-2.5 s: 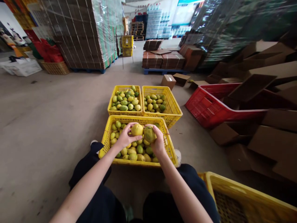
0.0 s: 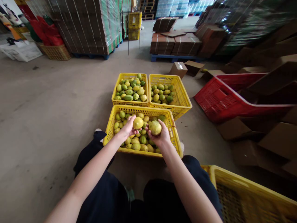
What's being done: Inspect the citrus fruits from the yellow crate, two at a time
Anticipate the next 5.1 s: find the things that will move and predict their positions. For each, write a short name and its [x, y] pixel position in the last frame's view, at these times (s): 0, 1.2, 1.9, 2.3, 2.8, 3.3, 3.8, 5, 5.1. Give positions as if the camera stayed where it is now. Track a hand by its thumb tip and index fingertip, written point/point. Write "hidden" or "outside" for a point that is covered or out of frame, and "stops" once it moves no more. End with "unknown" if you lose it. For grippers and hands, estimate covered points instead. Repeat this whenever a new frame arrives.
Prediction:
yellow lemon: [138, 123] [136, 124] [138, 118] [137, 119] [136, 118] [142, 119] [139, 117] [130, 120] [131, 121]
green-patched yellow lemon: [155, 128] hidden [152, 125] [153, 123] [151, 123] [155, 121] [151, 120] [152, 128] [151, 129]
left hand: [135, 115]/[141, 121] [133, 117]/[138, 121] [143, 122]/[138, 115] [141, 125]/[138, 113] [141, 124]/[138, 111] [139, 119]/[137, 115] [133, 116]/[133, 116] [126, 116]/[132, 113] [126, 115]/[132, 113]

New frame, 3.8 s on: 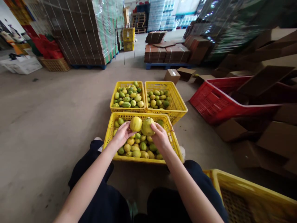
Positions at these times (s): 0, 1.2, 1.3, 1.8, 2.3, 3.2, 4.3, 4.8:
yellow lemon: [136, 124] [128, 127] [128, 128] [124, 128] [125, 127] [130, 140] [132, 136] [133, 130]
green-patched yellow lemon: [148, 126] [150, 134] [148, 135] [150, 136] [151, 137] [152, 145] [151, 136] [151, 130]
left hand: [131, 122]/[131, 123] [124, 123]/[130, 120] [124, 122]/[129, 120] [121, 121]/[127, 120] [121, 119]/[124, 120] [134, 128]/[137, 137] [131, 124]/[135, 127] [128, 126]/[135, 123]
right hand: [151, 124]/[149, 123] [152, 125]/[148, 126] [150, 126]/[146, 126] [151, 128]/[149, 129] [153, 128]/[152, 129] [149, 131]/[150, 137] [150, 127]/[148, 127] [156, 127]/[149, 124]

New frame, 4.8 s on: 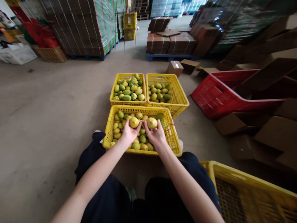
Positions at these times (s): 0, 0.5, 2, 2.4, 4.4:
green-patched yellow lemon: [152, 123] hidden [146, 120] [163, 123] hidden
left hand: [129, 119]/[136, 116] [131, 117]/[134, 118] [126, 111]/[134, 113] [132, 121]/[137, 127] unknown

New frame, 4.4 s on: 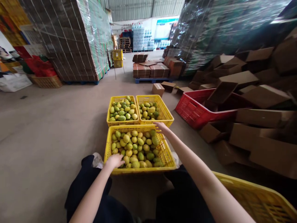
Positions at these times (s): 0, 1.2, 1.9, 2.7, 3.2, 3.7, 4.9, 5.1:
pale yellow-green oval lemon: hidden hidden [111, 136] [114, 138] [119, 139] [127, 136] [129, 139] [130, 141]
large bumpy yellow-green lemon: hidden [146, 147] [145, 146] [144, 145] [146, 140] [146, 139] [141, 142] [142, 141]
right hand: [153, 122]/[153, 124] [146, 146]/[146, 145] [144, 150]/[144, 149] [141, 142]/[143, 142] [146, 138]/[144, 139] [144, 139]/[145, 136] [141, 136]/[139, 138] [142, 135]/[138, 139]

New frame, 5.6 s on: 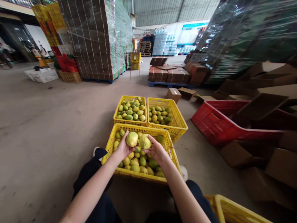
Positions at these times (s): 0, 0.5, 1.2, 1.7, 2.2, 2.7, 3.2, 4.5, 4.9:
pale yellow-green oval lemon: [132, 139] [129, 133] [133, 136] [132, 134] [127, 142] [126, 142] [133, 147] [131, 146] [130, 148]
large bumpy yellow-green lemon: [145, 142] [149, 136] [148, 135] [148, 137] [154, 143] [151, 146] [142, 140] [143, 147] [142, 149]
left hand: [129, 130]/[137, 138] [135, 137]/[127, 128] [139, 142]/[133, 130] [128, 131]/[132, 130] [124, 130]/[132, 134] [122, 131]/[131, 131] [130, 137]/[139, 133] [131, 138]/[135, 134] [129, 137]/[132, 130]
right hand: [146, 135]/[144, 140] [146, 139]/[151, 131] [146, 139]/[150, 132] [153, 135]/[153, 135] [155, 133]/[150, 136] [150, 133]/[147, 136] [137, 142]/[142, 131] [150, 139]/[139, 141] [149, 141]/[138, 143]

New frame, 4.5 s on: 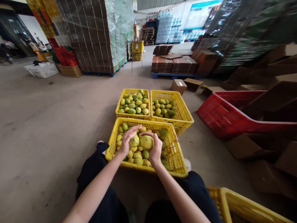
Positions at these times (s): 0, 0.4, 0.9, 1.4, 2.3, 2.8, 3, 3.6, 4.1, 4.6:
pale yellow-green oval lemon: [134, 141] [134, 143] [135, 135] [136, 132] [137, 136] [137, 136] [137, 130] [136, 128] [138, 130] [134, 128]
large bumpy yellow-green lemon: [147, 142] [146, 144] [148, 140] [150, 136] [150, 138] [149, 140] [151, 135] [152, 132] [152, 132] [153, 134]
left hand: [134, 133]/[139, 129] [132, 132]/[135, 124] [131, 128]/[136, 125] [131, 127]/[138, 127] [134, 127]/[141, 138] [135, 128]/[139, 133] [140, 132]/[135, 127] [140, 133]/[134, 124] [143, 136]/[137, 125] [129, 126]/[132, 125]

